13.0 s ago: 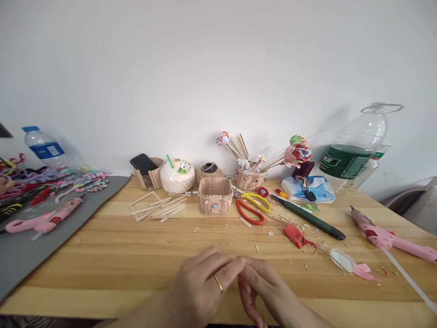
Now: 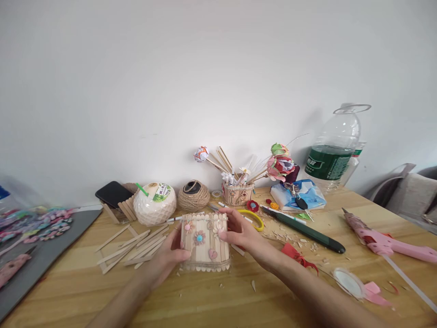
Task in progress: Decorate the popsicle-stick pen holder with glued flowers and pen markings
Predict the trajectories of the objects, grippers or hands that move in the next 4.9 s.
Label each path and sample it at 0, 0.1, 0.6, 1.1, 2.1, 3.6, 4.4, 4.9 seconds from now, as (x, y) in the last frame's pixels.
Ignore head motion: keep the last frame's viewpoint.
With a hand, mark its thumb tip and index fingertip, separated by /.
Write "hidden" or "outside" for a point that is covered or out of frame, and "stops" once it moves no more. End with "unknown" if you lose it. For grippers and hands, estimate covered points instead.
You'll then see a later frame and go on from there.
popsicle-stick pen holder with blue and pink flowers: (204, 241) (205, 242) (205, 243) (205, 244) (204, 241) (208, 230) stops
left hand: (191, 251)/(196, 220) (192, 252)/(197, 221) (191, 252)/(197, 224) (191, 255)/(198, 225) (187, 252)/(197, 229) (221, 242)/(218, 242) (223, 243)/(219, 247) (224, 237)/(219, 245)
right hand: (219, 233)/(219, 213) (219, 233)/(219, 214) (218, 238)/(218, 212) (221, 236)/(217, 213) (229, 231)/(215, 210) (217, 241)/(221, 247) (219, 240)/(219, 248) (218, 238)/(220, 245)

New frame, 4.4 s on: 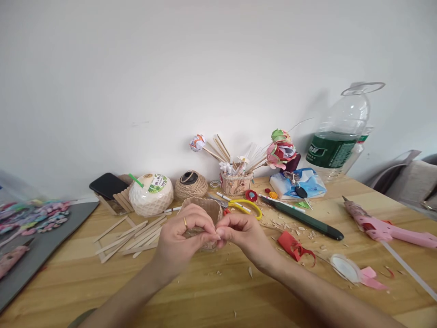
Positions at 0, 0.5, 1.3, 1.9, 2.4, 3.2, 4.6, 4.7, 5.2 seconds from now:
popsicle-stick pen holder with blue and pink flowers: (203, 220) (203, 220) (202, 221) (194, 226) (193, 226) (197, 216) (191, 216) (192, 217) (193, 219)
left hand: (219, 233)/(214, 238) (220, 227)/(214, 235) (197, 228)/(199, 230) (191, 201)/(180, 219) (202, 198)/(198, 214) (202, 206)/(206, 211) (193, 185)/(199, 201) (194, 187)/(200, 202) (195, 189)/(200, 205)
right hand: (214, 230)/(215, 238) (213, 228)/(216, 235) (230, 203)/(227, 204) (211, 253)/(205, 205) (209, 255)/(206, 204) (206, 245)/(210, 205) (244, 171)/(244, 176) (244, 171)/(244, 176) (247, 157)/(246, 159)

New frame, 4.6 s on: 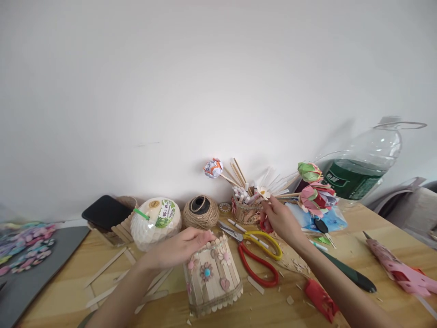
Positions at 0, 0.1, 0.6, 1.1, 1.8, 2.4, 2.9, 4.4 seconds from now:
white marker pen: hidden hidden hidden (284, 204) (288, 242) (301, 250) (289, 210) hidden
left hand: (213, 232)/(214, 242) (214, 234)/(215, 242) (216, 239)/(215, 248) (219, 241)/(218, 255) (218, 251)/(219, 264) (214, 241)/(213, 258) (214, 245)/(214, 257) (215, 239)/(215, 253)
right hand: (262, 203)/(263, 209) (262, 203)/(263, 210) (270, 191)/(267, 192) (290, 204)/(287, 205) (287, 226)/(278, 231) (292, 238)/(287, 239) (291, 215)/(289, 206) (249, 195)/(245, 192)

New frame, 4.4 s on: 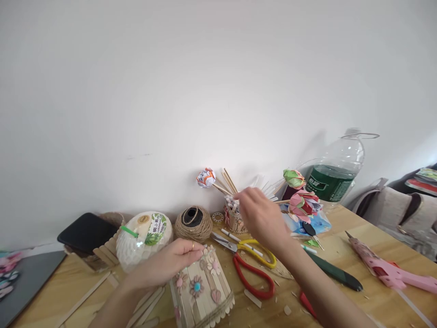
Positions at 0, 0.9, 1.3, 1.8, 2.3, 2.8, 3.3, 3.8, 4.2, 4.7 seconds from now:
right hand: (240, 203)/(236, 200) (233, 200)/(231, 200) (241, 196)/(239, 198) (245, 196)/(243, 198) (241, 200)/(231, 199) (239, 197)/(233, 195) (240, 198)/(232, 197) (247, 197)/(238, 192) (246, 198)/(241, 192) (242, 199)/(242, 193)

